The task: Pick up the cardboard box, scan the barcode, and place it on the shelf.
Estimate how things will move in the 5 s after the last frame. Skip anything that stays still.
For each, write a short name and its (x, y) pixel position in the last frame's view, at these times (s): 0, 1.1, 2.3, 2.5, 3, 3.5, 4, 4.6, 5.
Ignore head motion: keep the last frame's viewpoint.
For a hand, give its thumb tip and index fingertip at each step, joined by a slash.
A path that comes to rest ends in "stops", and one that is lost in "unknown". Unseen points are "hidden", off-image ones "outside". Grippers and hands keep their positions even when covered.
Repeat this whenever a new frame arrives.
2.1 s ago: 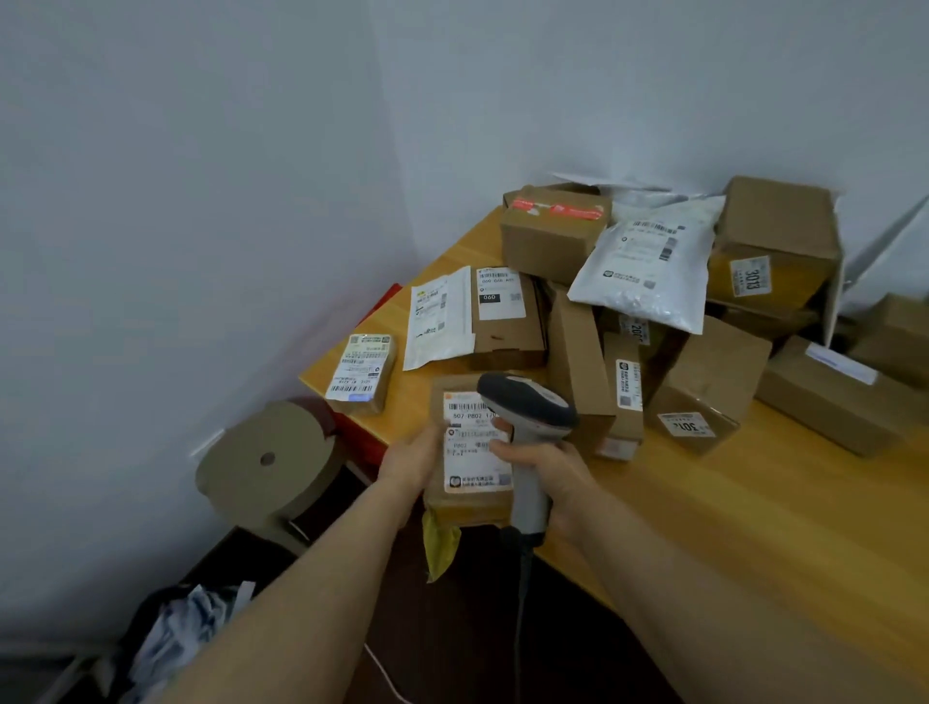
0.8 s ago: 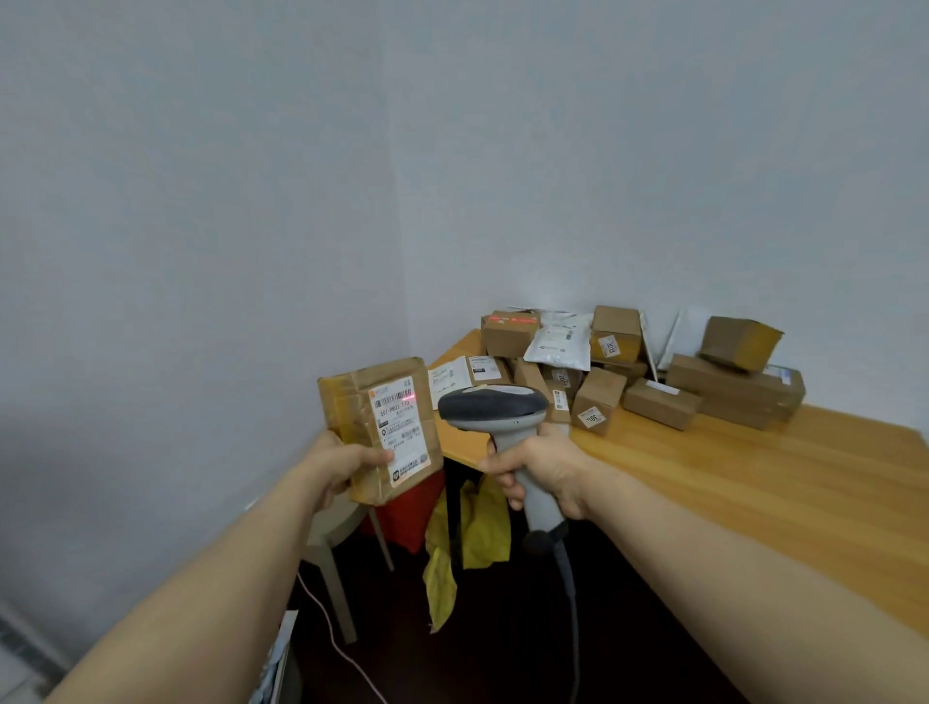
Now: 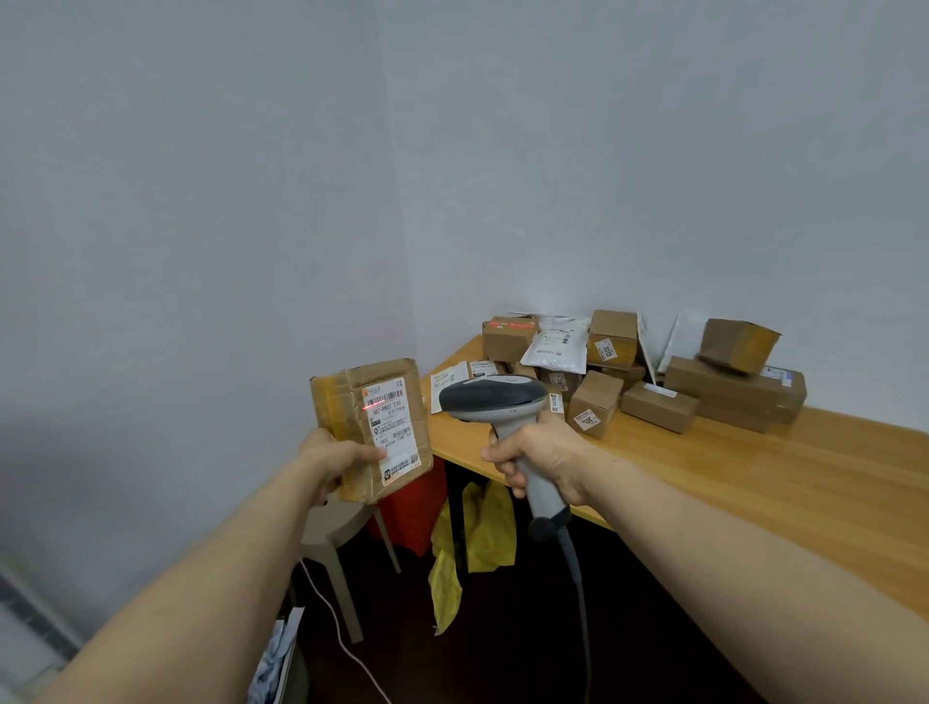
gray handheld barcode scanner: (515, 431) (281, 557) hidden hidden hidden hidden hidden hidden outside
cardboard box with yellow tape: (373, 430) (100, 618) hidden hidden hidden hidden hidden hidden hidden
left hand: (387, 458)/(366, 442) (80, 620)/(114, 624) unknown
right hand: (480, 460)/(498, 458) (212, 580)/(233, 573) unknown

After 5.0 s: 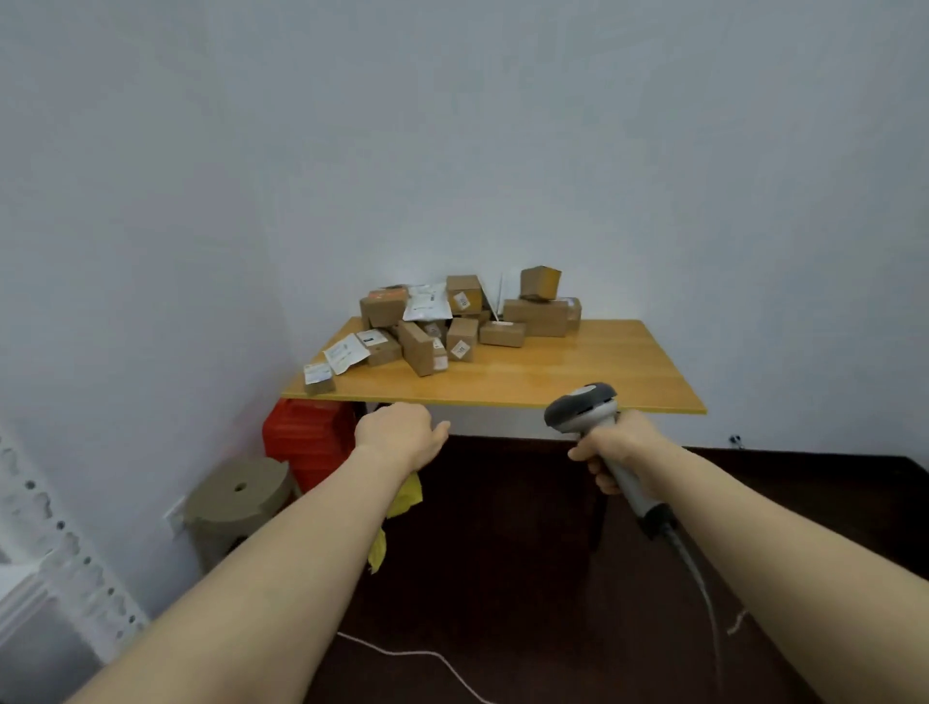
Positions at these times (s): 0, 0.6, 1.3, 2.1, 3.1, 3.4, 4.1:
gray handheld barcode scanner: (602, 441) (530, 327) (495, 319) (468, 308) (478, 269) (473, 267) (457, 268)
flat cardboard box with 060 label: (415, 348) (415, 348) (415, 348) (414, 344) (402, 293) (394, 295) (371, 305)
left hand: (445, 417)/(415, 445) (446, 345)/(429, 351) (439, 334)/(430, 341) (412, 347)/(409, 347) (411, 315)/(403, 311) (404, 318)/(398, 314) (383, 328)/(375, 324)
right hand: (573, 455)/(586, 458) (504, 323)/(512, 336) (480, 322)/(484, 323) (453, 315)/(459, 313) (461, 277)/(467, 276) (457, 276)/(462, 275) (440, 278)/(445, 276)

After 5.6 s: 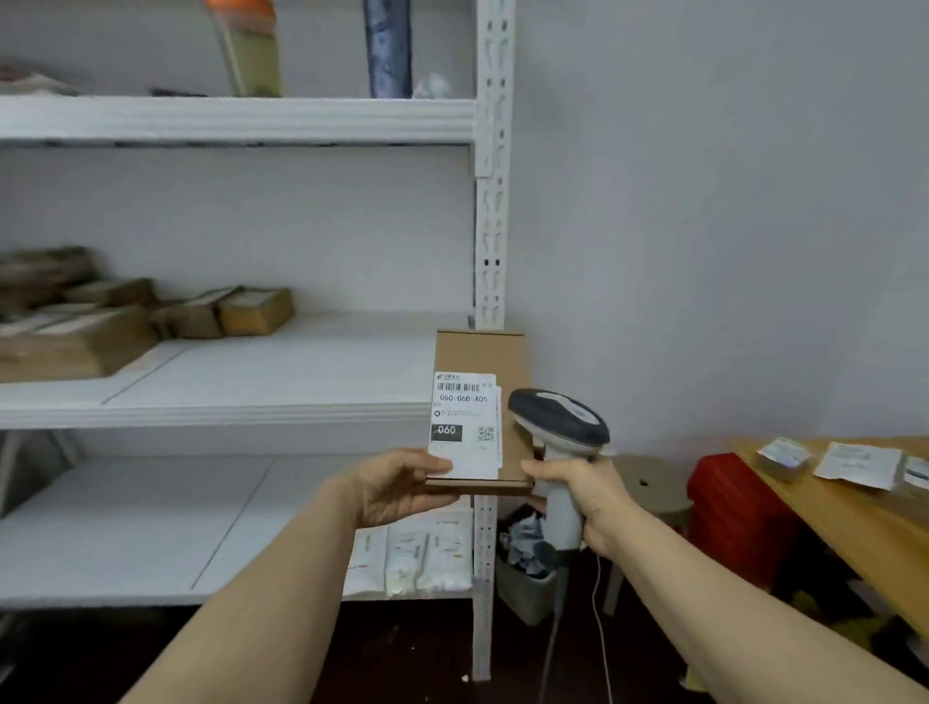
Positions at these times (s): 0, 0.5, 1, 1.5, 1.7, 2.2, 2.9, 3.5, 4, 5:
gray handheld barcode scanner: (562, 459) (359, 382) (297, 342) (300, 337) (304, 334) (317, 334) (485, 418) outside outside outside
flat cardboard box with 060 label: (480, 409) (315, 365) (277, 343) (289, 337) (292, 327) (289, 318) hidden hidden hidden hidden
thicker cardboard box with 060 label: (915, 483) (915, 483) (915, 483) (915, 483) (915, 483) (915, 483) (915, 483) (915, 483) (915, 483) outside
left hand: (450, 473)/(463, 465) (284, 381)/(292, 385) (257, 342)/(262, 351) (273, 345)/(282, 340) (270, 344)/(284, 335) (281, 343)/(287, 321) (455, 409)/(453, 415) (769, 614)/(771, 617) (919, 556)/outside outside
right hand: (517, 475)/(529, 454) (327, 391)/(338, 383) (272, 342)/(285, 343) (280, 337)/(285, 333) (285, 338)/(288, 331) (297, 334)/(301, 329) (459, 417)/(465, 409) outside outside outside

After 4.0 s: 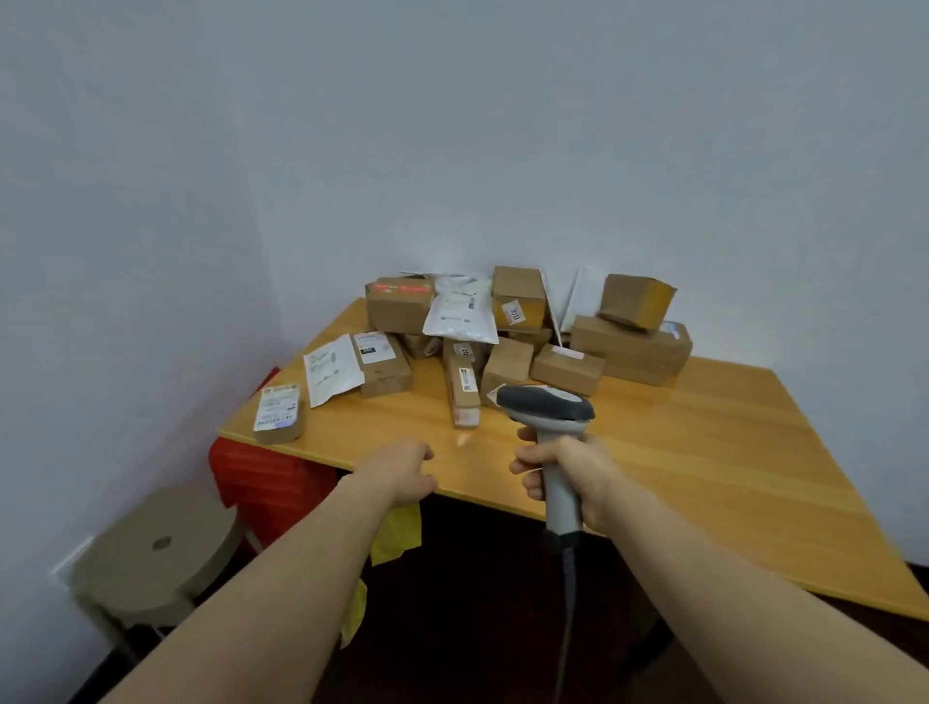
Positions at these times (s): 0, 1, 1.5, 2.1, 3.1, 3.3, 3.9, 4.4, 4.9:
gray handheld barcode scanner: (553, 444) (465, 390) (459, 406) (459, 422) outside outside (874, 648) hidden hidden
thicker cardboard box with 060 label: (380, 361) (392, 359) (410, 403) (400, 416) (614, 548) (619, 541) (641, 656) hidden hidden
left hand: (435, 477)/(431, 450) (414, 410)/(409, 384) (390, 414)/(374, 421) (410, 470)/(383, 439) (625, 592)/(561, 544) (629, 587)/(571, 537) outside/(541, 620) unknown
right hand: (516, 459)/(515, 445) (441, 397)/(444, 393) (434, 410)/(448, 407) (433, 433)/(447, 423) outside outside (795, 678)/(804, 610) unknown

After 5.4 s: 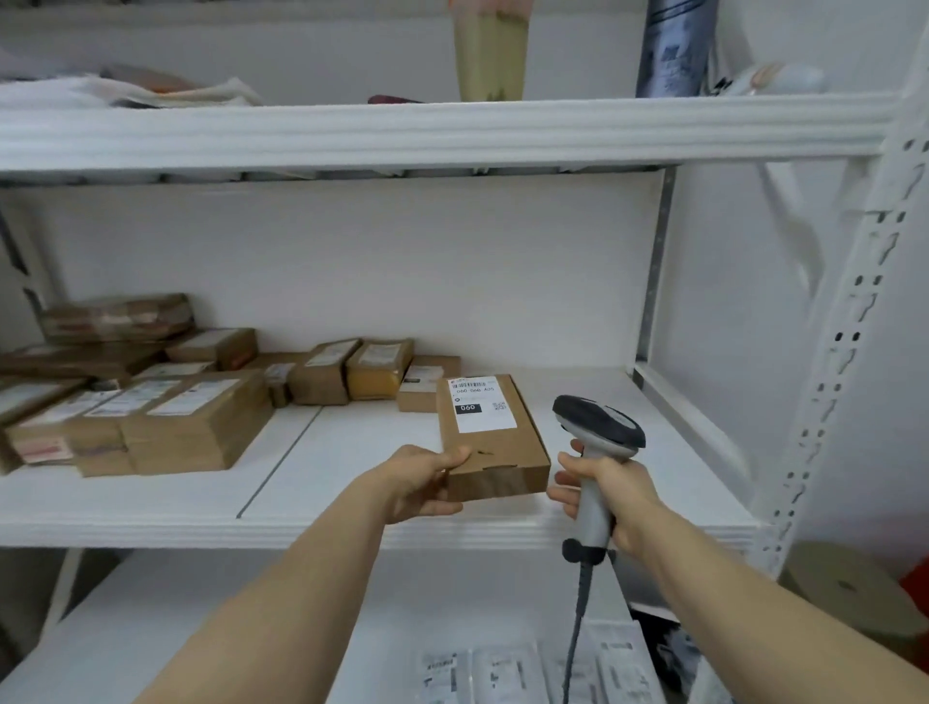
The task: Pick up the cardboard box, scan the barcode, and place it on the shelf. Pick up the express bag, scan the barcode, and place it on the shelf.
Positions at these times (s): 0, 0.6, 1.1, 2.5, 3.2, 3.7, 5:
gray handheld barcode scanner: (598, 462) (564, 413) (530, 388) outside outside outside outside
thicker cardboard box with 060 label: (491, 434) (492, 410) (475, 384) hidden hidden hidden hidden
left hand: (473, 455)/(467, 472) (480, 420)/(473, 435) (484, 420)/(498, 407) outside outside outside outside
right hand: (555, 462)/(564, 451) (534, 414)/(539, 409) (505, 391)/(510, 387) outside outside outside outside

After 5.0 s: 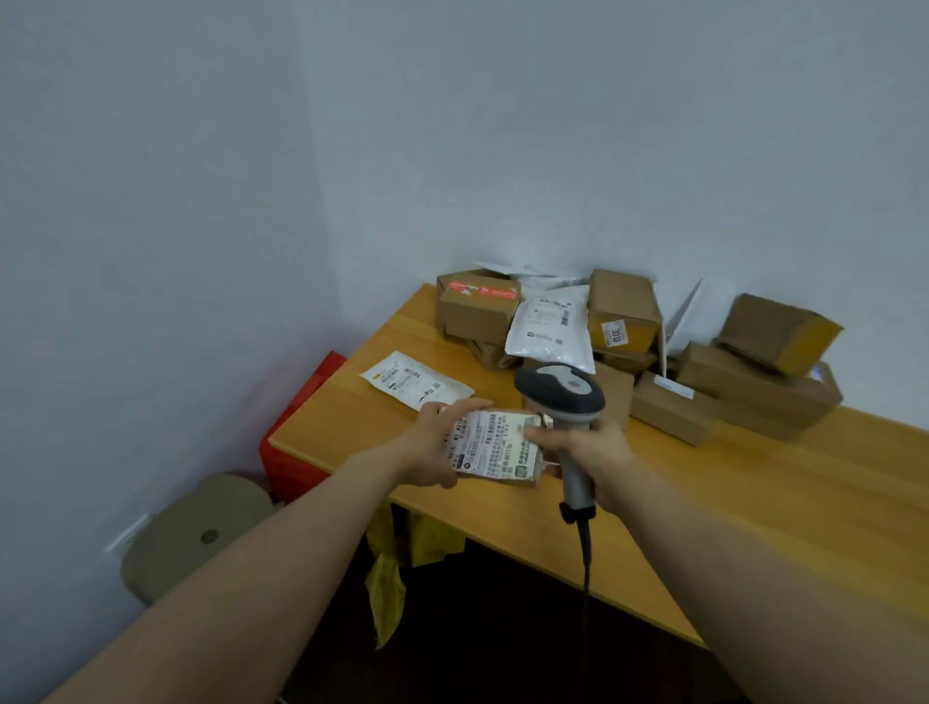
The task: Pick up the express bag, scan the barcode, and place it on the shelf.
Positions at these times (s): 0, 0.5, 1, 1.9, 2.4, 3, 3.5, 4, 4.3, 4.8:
gray handheld barcode scanner: (566, 427) (692, 404) (727, 440) (693, 419) (673, 414) (656, 464) outside hidden hidden hidden
small parcel with large white label: (496, 446) (596, 370) (551, 377) (511, 374) (499, 371) (497, 419) outside hidden hidden hidden
left hand: (448, 484)/(490, 402) (619, 411)/(603, 394) (557, 416)/(528, 379) (516, 409)/(501, 380) (502, 406)/(487, 378) (489, 463)/(479, 430) unknown
right hand: (521, 436)/(537, 427) (645, 391)/(654, 383) (671, 454)/(691, 457) (637, 439)/(660, 440) (612, 435)/(637, 436) (601, 502)/(612, 466) outside unknown

